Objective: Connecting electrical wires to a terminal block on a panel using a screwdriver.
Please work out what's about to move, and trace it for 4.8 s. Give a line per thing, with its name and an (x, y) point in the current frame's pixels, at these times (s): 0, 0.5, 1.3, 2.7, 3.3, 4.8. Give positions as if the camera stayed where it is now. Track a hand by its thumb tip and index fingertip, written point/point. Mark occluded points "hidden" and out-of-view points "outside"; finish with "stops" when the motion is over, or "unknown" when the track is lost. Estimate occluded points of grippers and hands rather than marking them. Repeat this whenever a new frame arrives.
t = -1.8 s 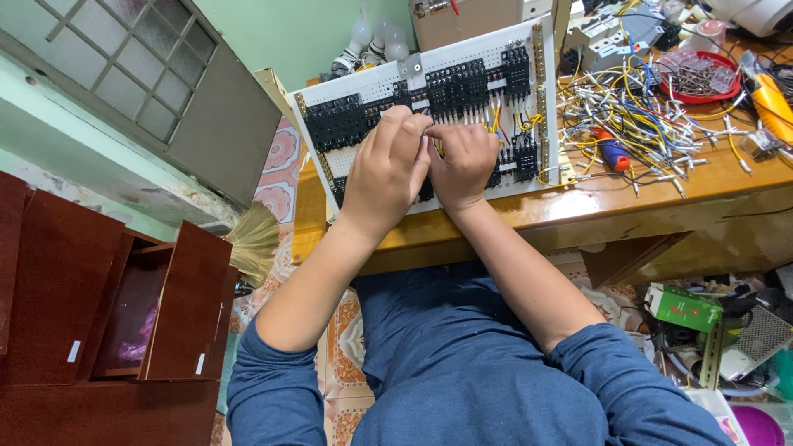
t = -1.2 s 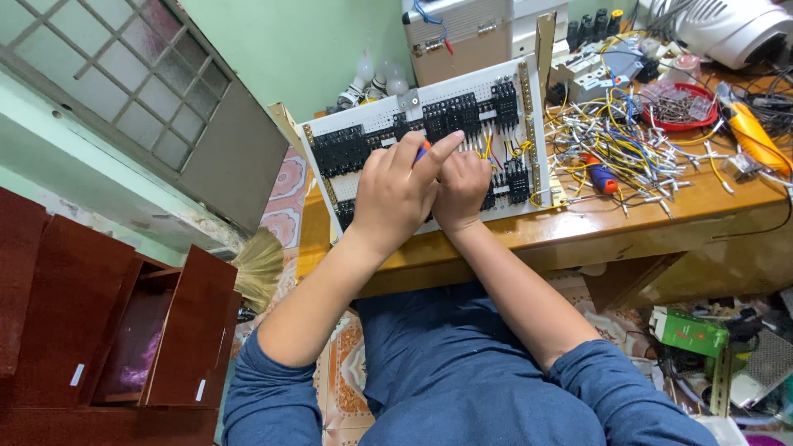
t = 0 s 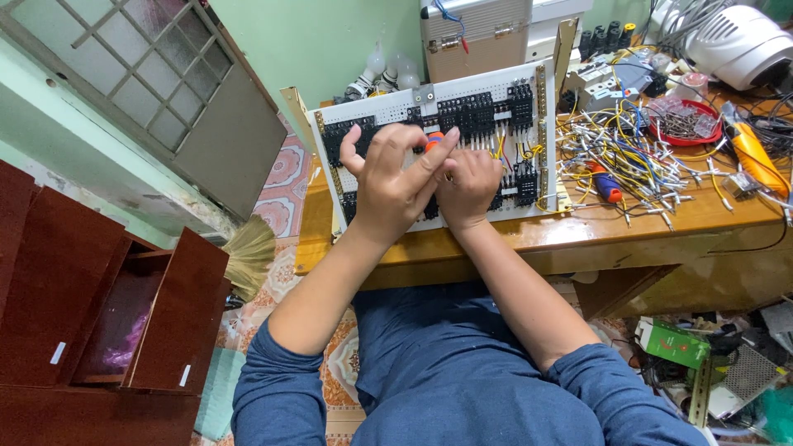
orange and blue screwdriver: (434, 142) (430, 145) (436, 154) (405, 192) (400, 203) (374, 236)
left hand: (444, 159)/(454, 135) (437, 161)/(448, 142) (436, 156)/(443, 130) (391, 210)/(391, 189) (387, 220)/(391, 201) (358, 257)/(361, 242)
right hand: (442, 152)/(447, 159) (441, 153)/(445, 157) (436, 154)/(440, 156) (454, 201)/(456, 202) (450, 213)/(450, 202) (454, 193)/(453, 191)

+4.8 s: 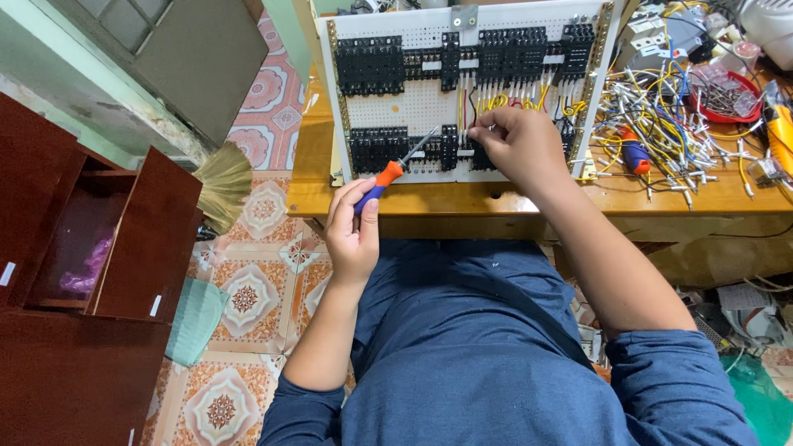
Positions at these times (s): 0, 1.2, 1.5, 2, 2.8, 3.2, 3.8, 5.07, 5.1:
orange and blue screwdriver: (389, 175) (381, 186) (389, 188) (394, 189) (427, 173) (459, 165) (489, 166) (473, 163) (473, 165)
left hand: (369, 197)/(373, 181) (363, 213)/(366, 195) (369, 214)/(373, 197) (374, 212)/(377, 198) (414, 190)/(404, 173) (459, 189)/(454, 172) (484, 189)/(510, 157) (482, 195)/(462, 148) (481, 195)/(462, 149)

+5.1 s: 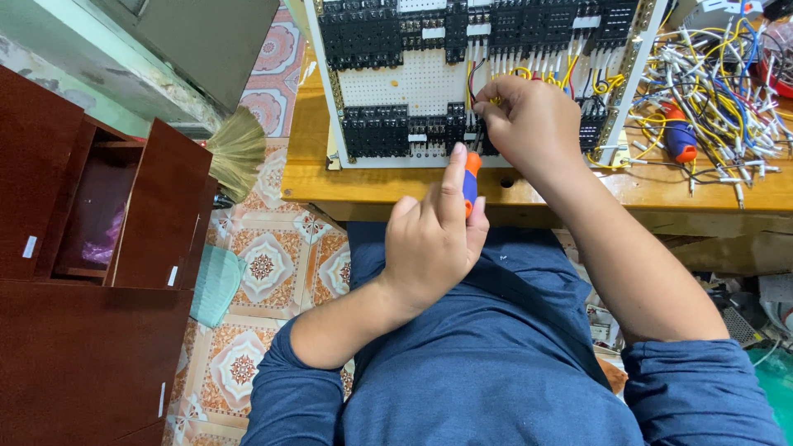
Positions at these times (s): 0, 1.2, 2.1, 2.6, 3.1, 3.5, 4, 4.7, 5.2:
orange and blue screwdriver: (472, 167) (469, 169) (475, 166) (476, 165) (477, 164) (475, 164) (479, 160) (470, 127) (462, 131)
left hand: (481, 201)/(458, 150) (478, 209)/(452, 152) (485, 201)/(460, 146) (493, 198)/(460, 145) (498, 203)/(461, 149) (496, 202)/(457, 147) (504, 192)/(470, 140) (504, 171)/(489, 133) (493, 165)/(485, 136)
right hand: (487, 107)/(478, 110) (482, 104)/(505, 110) (487, 107)/(496, 109) (488, 107)/(491, 108) (491, 108)/(496, 112) (490, 108)/(494, 106) (488, 107)/(495, 106) (483, 99)/(490, 106) (486, 106)/(497, 109)

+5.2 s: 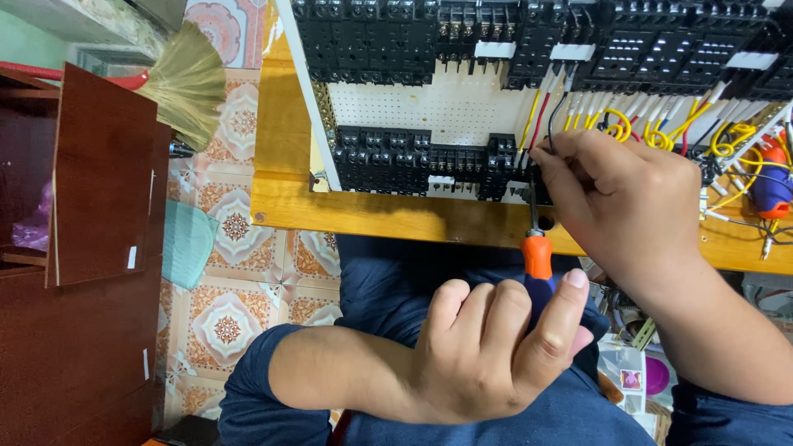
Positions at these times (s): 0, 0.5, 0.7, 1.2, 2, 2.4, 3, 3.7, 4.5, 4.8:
orange and blue screwdriver: (537, 256) (534, 249) (538, 253) (558, 332) (590, 337) (579, 334) (577, 339) (565, 334) (574, 335) (591, 370)
short black wire with white ferrules: (551, 120) (550, 120) (546, 120) (519, 161) (539, 108) (541, 110) (539, 113) (541, 114) (539, 111) (539, 107)
left hand: (590, 346)/(576, 279) (585, 336)/(577, 272) (587, 311)/(585, 280) (558, 382)/(600, 357) (562, 372)/(626, 379) (555, 365)/(613, 384) (577, 374)/(604, 376) (564, 363)/(597, 376) (540, 352)/(616, 388) (578, 397)/(644, 425)
right hand: (545, 148)/(561, 157) (544, 152)/(556, 156) (548, 151)/(558, 168) (525, 192)/(526, 191) (540, 162)/(537, 147) (541, 164)/(538, 150) (540, 166)/(537, 155) (542, 169)/(539, 155) (538, 167)/(539, 155) (536, 168)/(537, 155)

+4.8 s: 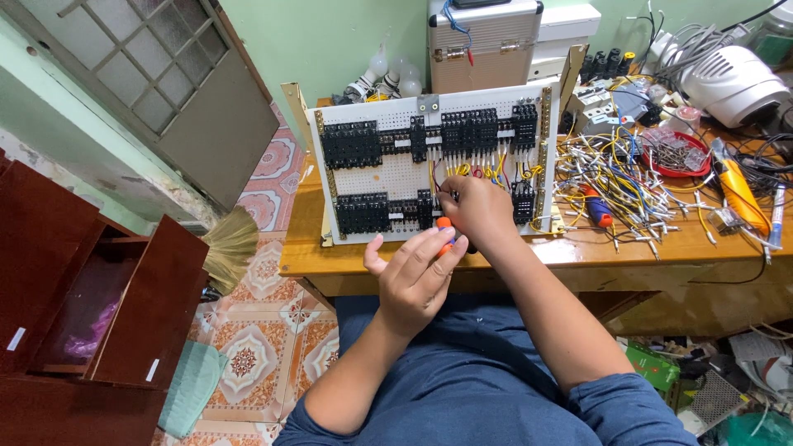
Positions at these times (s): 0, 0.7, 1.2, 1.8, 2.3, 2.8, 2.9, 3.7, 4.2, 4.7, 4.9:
orange and blue screwdriver: (444, 225) (441, 227) (439, 238) (410, 239) (436, 321) (396, 311) (394, 310) (406, 299) (402, 309) (409, 307) (409, 307)
left hand: (453, 258)/(472, 244) (445, 252)/(463, 238) (448, 264)/(451, 252) (407, 265)/(393, 250) (421, 340)/(424, 316) (397, 332)/(399, 302) (400, 331)/(399, 305) (406, 324)/(407, 300) (410, 336)/(405, 308) (414, 335)/(410, 310) (414, 331)/(418, 313)
right hand: (442, 199)/(444, 197) (442, 201)/(444, 197) (433, 184)/(431, 166) (457, 218)/(450, 213) (487, 304)/(479, 304) (480, 307)/(473, 303) (480, 308)/(473, 304) (483, 310)/(476, 307) (533, 291)/(531, 289) (607, 195)/(612, 197) (601, 188)/(603, 190)

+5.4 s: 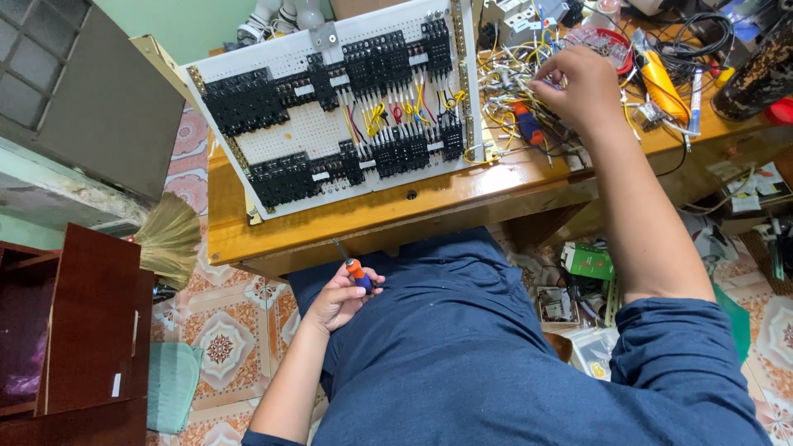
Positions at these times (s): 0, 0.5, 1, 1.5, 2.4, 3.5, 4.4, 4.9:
orange and blue screwdriver: (356, 270) (359, 270) (356, 268) (353, 268) (351, 271) (278, 125) (290, 124) (288, 123)
short yellow wire with white ferrules: hidden (509, 73) (540, 14) (393, 107) (336, 135) stops
left hand: (364, 292)/(364, 271) (368, 293)/(368, 270) (364, 291)/(362, 268) (363, 294)/(359, 266) (361, 293)/(357, 269) (284, 137)/(276, 130) (307, 151)/(302, 140) (295, 142)/(295, 136)
right hand: (531, 81)/(540, 81) (501, 72)/(506, 69) outside (394, 112)/(389, 99) (336, 128)/(340, 135) (338, 135)/(347, 140) stops

